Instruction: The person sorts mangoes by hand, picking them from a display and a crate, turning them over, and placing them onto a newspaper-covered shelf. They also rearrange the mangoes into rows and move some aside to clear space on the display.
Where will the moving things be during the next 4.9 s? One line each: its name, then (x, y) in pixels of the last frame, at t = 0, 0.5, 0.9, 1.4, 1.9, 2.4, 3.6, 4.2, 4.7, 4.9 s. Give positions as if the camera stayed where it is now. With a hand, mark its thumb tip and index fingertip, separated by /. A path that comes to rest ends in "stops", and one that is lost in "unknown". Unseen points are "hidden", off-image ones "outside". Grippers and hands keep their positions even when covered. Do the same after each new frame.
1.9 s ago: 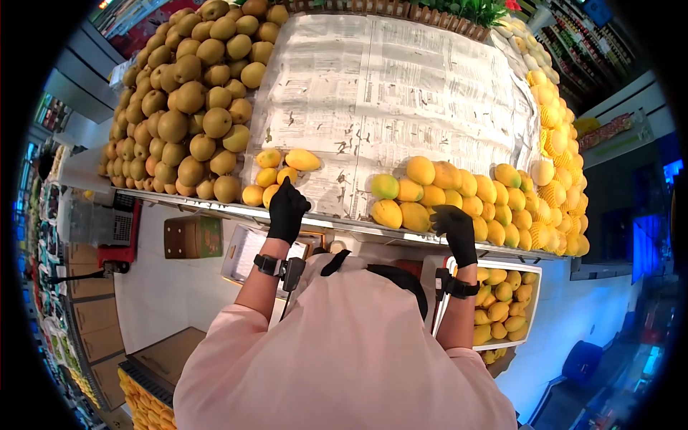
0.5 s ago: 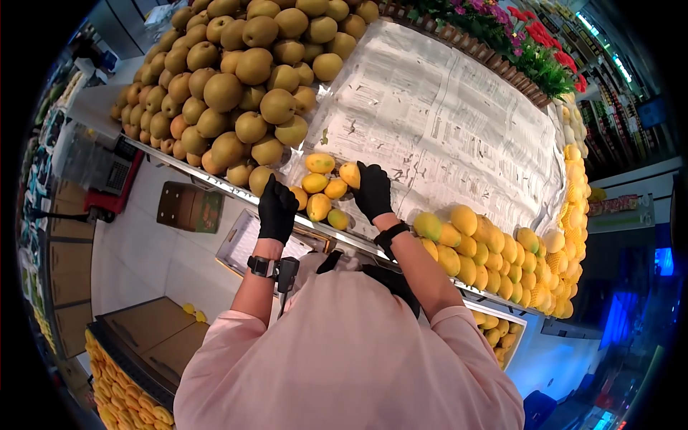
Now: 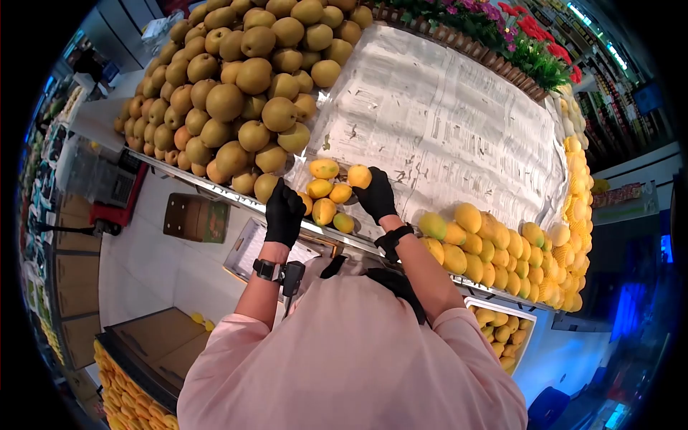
yellow mango with brown marks: (359, 176) (403, 185) (412, 191) (418, 184) (400, 186) (421, 199) (505, 227) (529, 228) (523, 227) (523, 227)
left hand: (280, 179)/(283, 196) (353, 187)/(358, 179) (399, 198)/(397, 184) (406, 196)/(402, 177) (403, 222)/(406, 196) (410, 207)/(411, 188) (444, 218)/(450, 212) (444, 208)/(451, 207) (436, 204)/(442, 203) (435, 205)/(442, 203)
right hand: (356, 186)/(367, 171) (405, 190)/(404, 181) (412, 202)/(417, 185) (406, 199)/(428, 180) (425, 213)/(430, 199) (410, 225)/(439, 196) (493, 241)/(501, 231) (528, 223)/(527, 235) (522, 222)/(523, 237) (522, 225)/(524, 240)

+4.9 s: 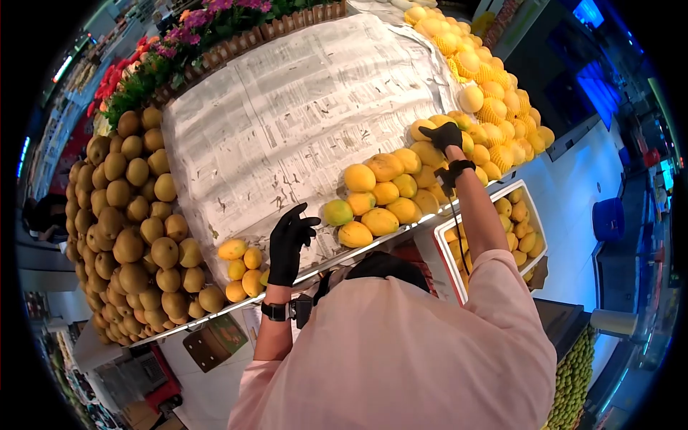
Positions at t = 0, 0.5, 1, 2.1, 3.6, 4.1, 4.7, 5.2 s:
plump yellow mango: (232, 249) (232, 249) (232, 249) (232, 249) (225, 252) (221, 257) (224, 246) (278, 249)
left hand: (296, 218)/(306, 206) (287, 224)/(299, 224) (277, 236)/(286, 249) (213, 289)/(224, 300) (212, 314)/(221, 323) (211, 314)/(221, 320) (211, 309)/(220, 314) (267, 263)/(263, 244)
right hand: (420, 130)/(436, 139) (449, 137)/(449, 146) (451, 186)/(447, 188) (281, 274)/(280, 262) (232, 255)/(223, 240) (227, 264)/(215, 250) (223, 240)/(226, 235) (286, 242)/(281, 235)

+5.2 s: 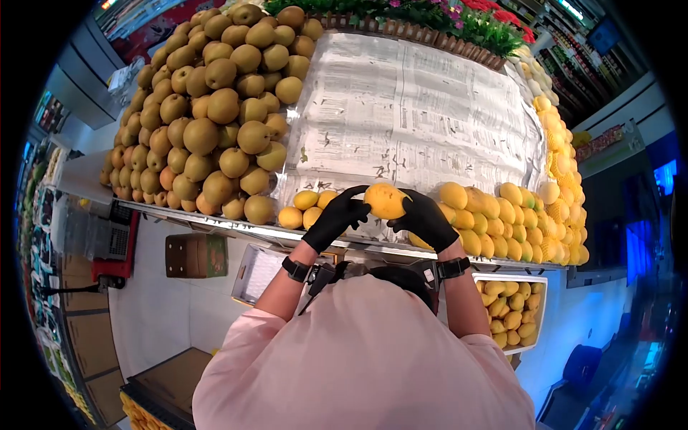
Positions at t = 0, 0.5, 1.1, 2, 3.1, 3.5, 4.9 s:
plump yellow mango: (386, 201) (416, 202) (439, 212) (478, 227) (496, 185) stops
left hand: (368, 206)/(368, 190) (404, 215)/(402, 191) (415, 228)/(420, 188) (459, 231)/(461, 211) (430, 257)/(431, 237) (434, 258)/(436, 240) (425, 234)/(423, 253)
right hand: (407, 199)/(392, 193) (432, 209)/(426, 196) (440, 228)/(452, 196) (504, 225)/(485, 233) (497, 185)/(501, 181) (502, 194)/(506, 197) (511, 259)/(506, 264)

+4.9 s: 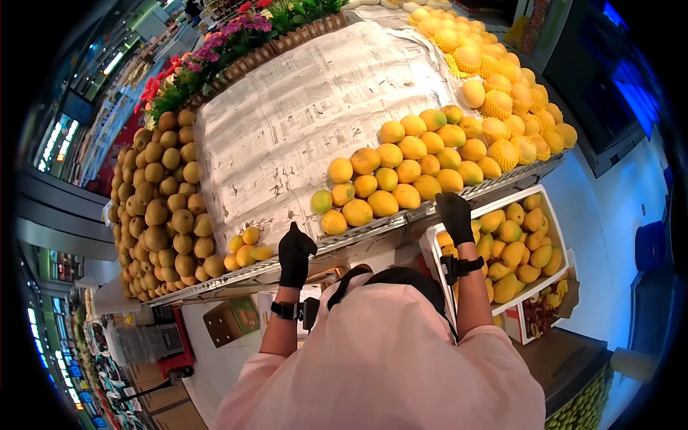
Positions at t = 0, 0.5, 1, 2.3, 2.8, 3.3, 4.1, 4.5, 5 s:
small yellow mango: (251, 234) (251, 234) (251, 234) (251, 234) (251, 234) (251, 234) (252, 225) (255, 210) (260, 215)
left hand: (296, 228)/(304, 245) (273, 244)/(279, 253) (244, 271)/(251, 277) (220, 270)/(228, 278) (214, 266)/(220, 269) (210, 265)/(217, 271) (202, 263)/(209, 272) (226, 233)/(237, 225) (246, 226)/(250, 212)
right hand: (437, 195)/(441, 203) (416, 189)/(416, 200) (392, 186)/(389, 186) (334, 198)/(333, 199) (273, 236)/(274, 231) (258, 239)/(248, 226) (246, 235)/(244, 220) (247, 209)/(251, 210) (249, 229)/(246, 201)

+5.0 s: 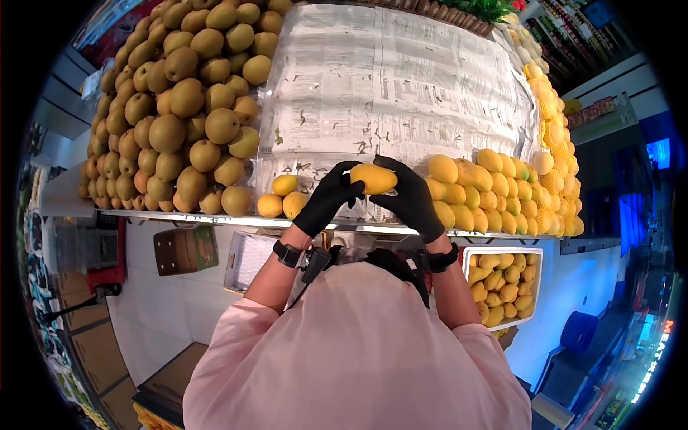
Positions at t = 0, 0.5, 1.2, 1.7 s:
small yellow mango: (373, 178) (382, 177) (392, 197) (479, 159)
left hand: (361, 187)/(363, 169) (377, 200)/(366, 159) (378, 184)/(385, 198) (379, 196)/(391, 189)
right hand: (372, 196)/(380, 160) (390, 195)/(399, 160) (396, 214)/(400, 183) (474, 166)/(484, 159)

